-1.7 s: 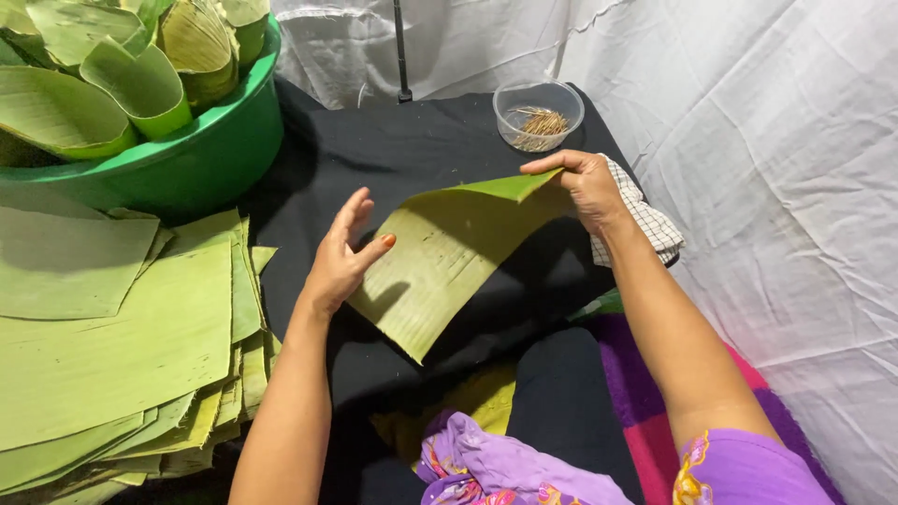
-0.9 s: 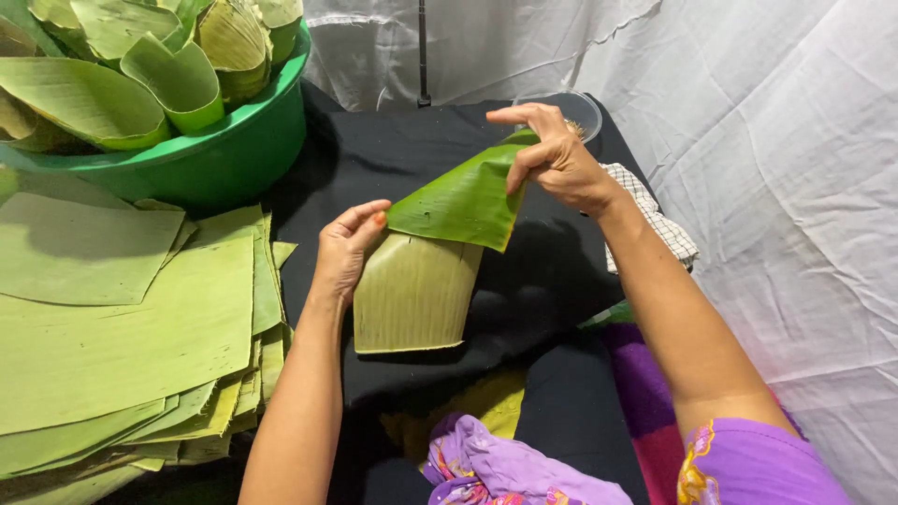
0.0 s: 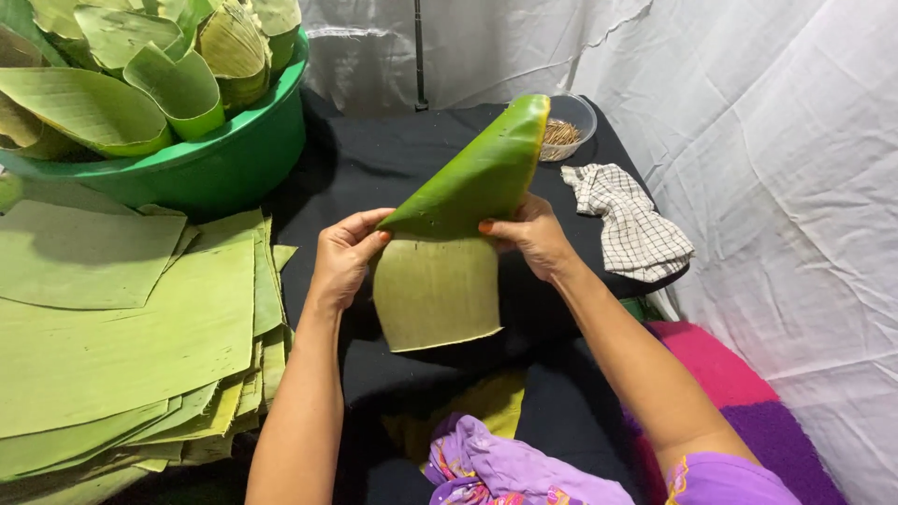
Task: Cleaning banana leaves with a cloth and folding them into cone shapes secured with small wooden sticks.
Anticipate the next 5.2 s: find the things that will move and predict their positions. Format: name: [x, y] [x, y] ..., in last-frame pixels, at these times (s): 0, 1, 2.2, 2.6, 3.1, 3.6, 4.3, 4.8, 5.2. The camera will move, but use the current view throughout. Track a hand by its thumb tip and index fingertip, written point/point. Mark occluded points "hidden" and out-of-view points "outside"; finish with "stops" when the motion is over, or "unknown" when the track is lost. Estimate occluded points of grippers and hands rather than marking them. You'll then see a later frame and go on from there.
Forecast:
banana leaf piece: [452, 224] [452, 243] [454, 280] [456, 277] [462, 257] [444, 267] [412, 203] [369, 187] [420, 178]
left hand: [395, 232]/[393, 208] [380, 238]/[385, 215] [395, 251]/[399, 231] [401, 255]/[405, 237] [403, 264]/[404, 242] [425, 333]/[446, 278] [438, 295]/[420, 227] [416, 254]/[398, 258] [417, 262]/[388, 202]
right hand: [475, 228]/[485, 206] [488, 217]/[494, 217] [480, 241]/[469, 233] [488, 231]/[458, 224] [503, 238]/[482, 228] [480, 206]/[429, 230] [427, 200]/[421, 174] [442, 186]/[411, 159] [368, 232]/[392, 199]

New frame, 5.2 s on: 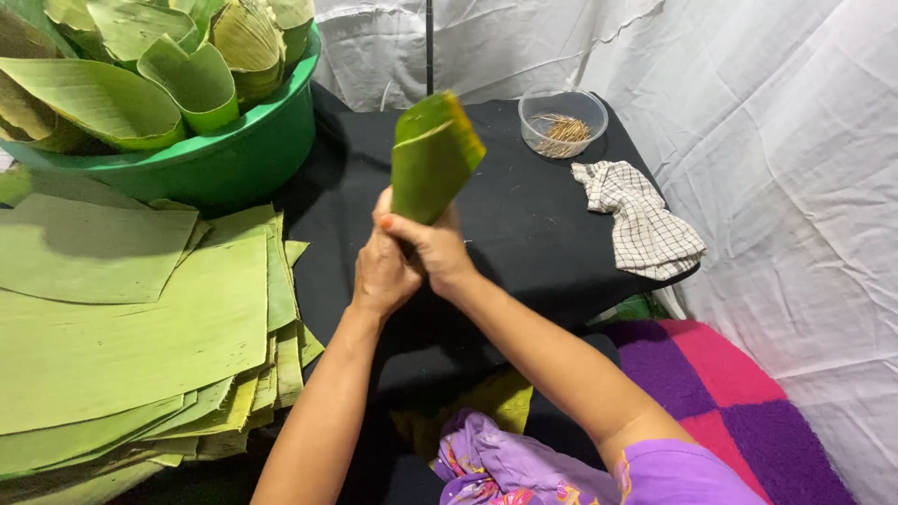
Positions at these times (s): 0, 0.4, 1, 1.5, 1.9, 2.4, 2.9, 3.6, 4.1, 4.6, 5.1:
banana leaf piece: [428, 168] [415, 198] [407, 214] [406, 226] [415, 224] [419, 228] [454, 209] [519, 135] [502, 115] [489, 103] [519, 100]
left hand: [423, 254]/[395, 193] [411, 224]/[376, 171] [409, 237]/[405, 238] [409, 233]/[422, 235] [407, 226]/[421, 235] [421, 253]/[428, 241] [458, 228]/[465, 212] [514, 149]/[515, 121] [510, 130]/[432, 119] [495, 123]/[457, 106] [512, 123]/[487, 100]
right hand: [375, 223]/[400, 189] [445, 256]/[426, 230] [440, 282]/[437, 258] [419, 288]/[419, 236] [457, 269]/[440, 225] [459, 282]/[452, 250] [500, 242]/[490, 214] [560, 177]/[563, 155] [540, 173]/[546, 154] [503, 179]/[505, 170] [532, 138]/[531, 131]

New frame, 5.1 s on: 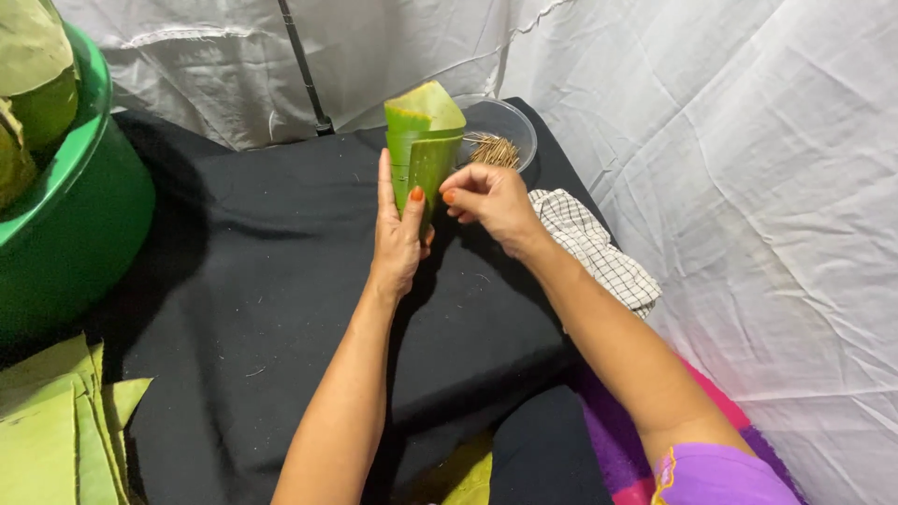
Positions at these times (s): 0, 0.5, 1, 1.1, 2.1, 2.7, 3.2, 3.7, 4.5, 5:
banana leaf piece: [422, 151] [395, 146] [392, 144] stops
left hand: [415, 186]/[381, 152] [385, 175]/[354, 149] [383, 174]/[353, 152] stops
right hand: [447, 195]/[445, 185] [484, 150]/[477, 144] [489, 139]/[478, 148] [497, 150]/[484, 162] [473, 162]/[465, 157] [480, 142]/[469, 136] [494, 147]/[490, 149] [480, 139]/[476, 132] [477, 147]/[468, 147] [476, 169]/[468, 170]

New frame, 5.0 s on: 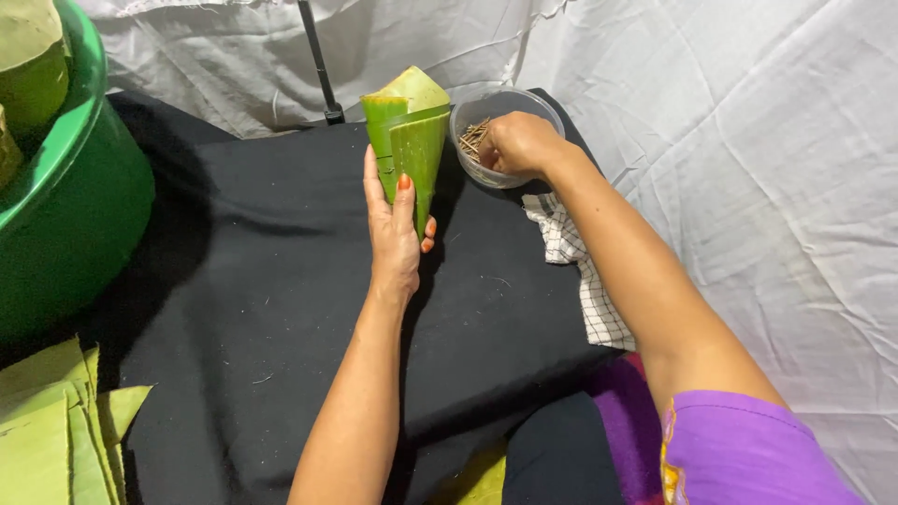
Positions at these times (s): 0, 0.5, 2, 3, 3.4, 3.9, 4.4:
banana leaf piece: [408, 140] [407, 141] [430, 133] [430, 140] [419, 145] [424, 146] [413, 144]
left hand: [401, 174]/[369, 149] [399, 174]/[367, 148] [431, 185]/[396, 138] [411, 177]/[395, 148] [404, 177]/[395, 162] [411, 179]/[396, 162] [433, 183]/[351, 142]
right hand: [497, 165]/[487, 165] [482, 162]/[484, 158] [445, 198]/[446, 191] [435, 200]/[435, 190] stops

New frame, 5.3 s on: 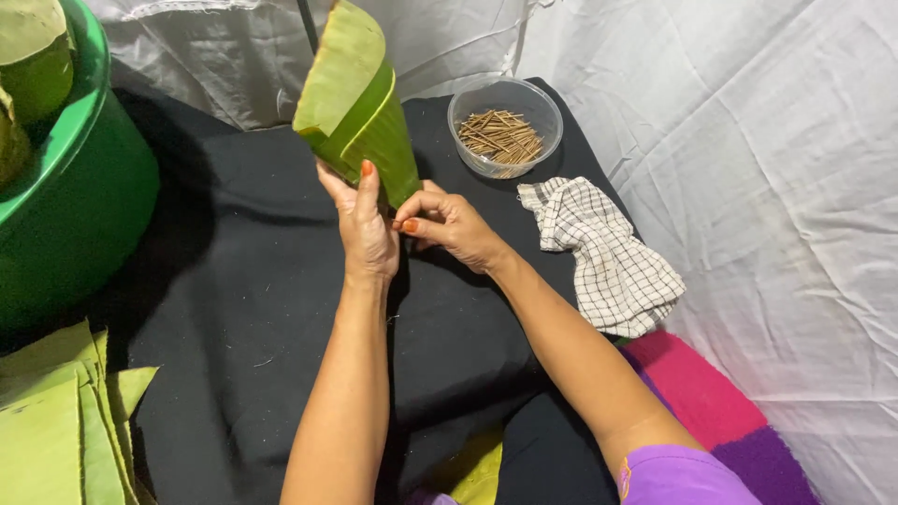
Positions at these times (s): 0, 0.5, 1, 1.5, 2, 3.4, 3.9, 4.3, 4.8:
banana leaf piece: [362, 119] [365, 138] [376, 151] [386, 156] [385, 155] [389, 162] [383, 163] [378, 160] [387, 169]
small wooden stick: [393, 222] [419, 209] [434, 180] [417, 183] [421, 189] [413, 190] [403, 196] stops
left hand: [369, 161]/[317, 142] [382, 159]/[355, 165] [394, 171]/[389, 172] [407, 185]/[407, 168] [407, 188]/[406, 167] [399, 181]/[401, 167] [386, 184]/[380, 164] [394, 188]/[394, 169] [383, 176]/[379, 166]
right hand: [401, 223]/[396, 219] [422, 216]/[421, 213] [440, 178]/[434, 177] [426, 183]/[426, 181] [426, 184]/[426, 191] [420, 200]/[417, 192] [420, 215]/[413, 202] [420, 214]/[412, 202] [412, 207]/[408, 199]

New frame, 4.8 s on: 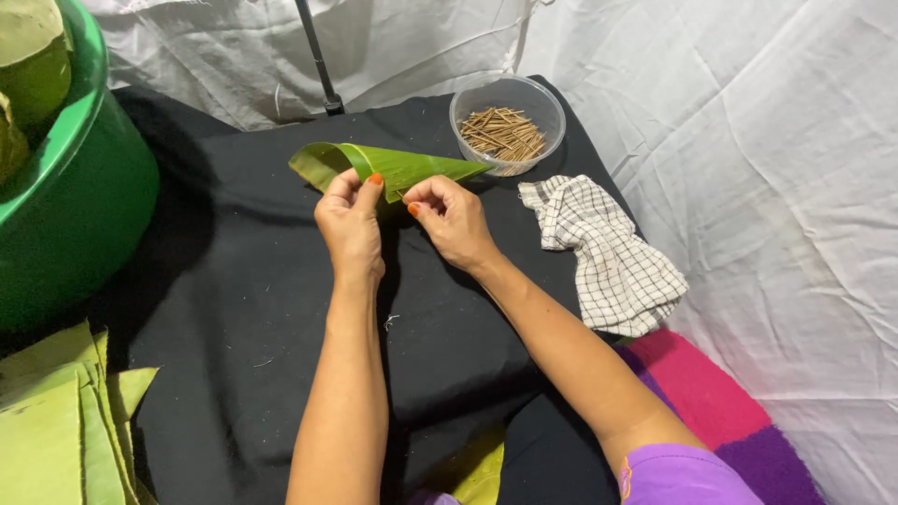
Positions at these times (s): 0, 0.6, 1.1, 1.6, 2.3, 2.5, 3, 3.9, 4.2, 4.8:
banana leaf piece: [384, 168] [387, 171] [375, 172] [376, 168] [386, 174] [386, 173] [362, 168] [357, 133] [324, 131] [421, 146]
small wooden stick: [403, 199] [403, 203] [381, 206] [397, 198] [413, 194] [414, 194] [390, 198] hidden hidden hidden
left hand: [380, 176]/[376, 166] [384, 188]/[381, 184] [352, 178]/[355, 166] [367, 172]/[364, 163] [394, 187]/[387, 169] [395, 190]/[389, 172] [378, 191]/[378, 171] [358, 188]/[298, 134] [372, 178]/[356, 156] [417, 208]/[376, 130]
right hand: [410, 206]/[407, 199] [410, 201]/[408, 201] [421, 207]/[420, 154] [393, 208]/[417, 196] [410, 194]/[424, 201] [412, 194]/[424, 201] [398, 210]/[414, 177] [392, 219]/[407, 157] [391, 221]/[400, 162] [496, 150]/[463, 119]

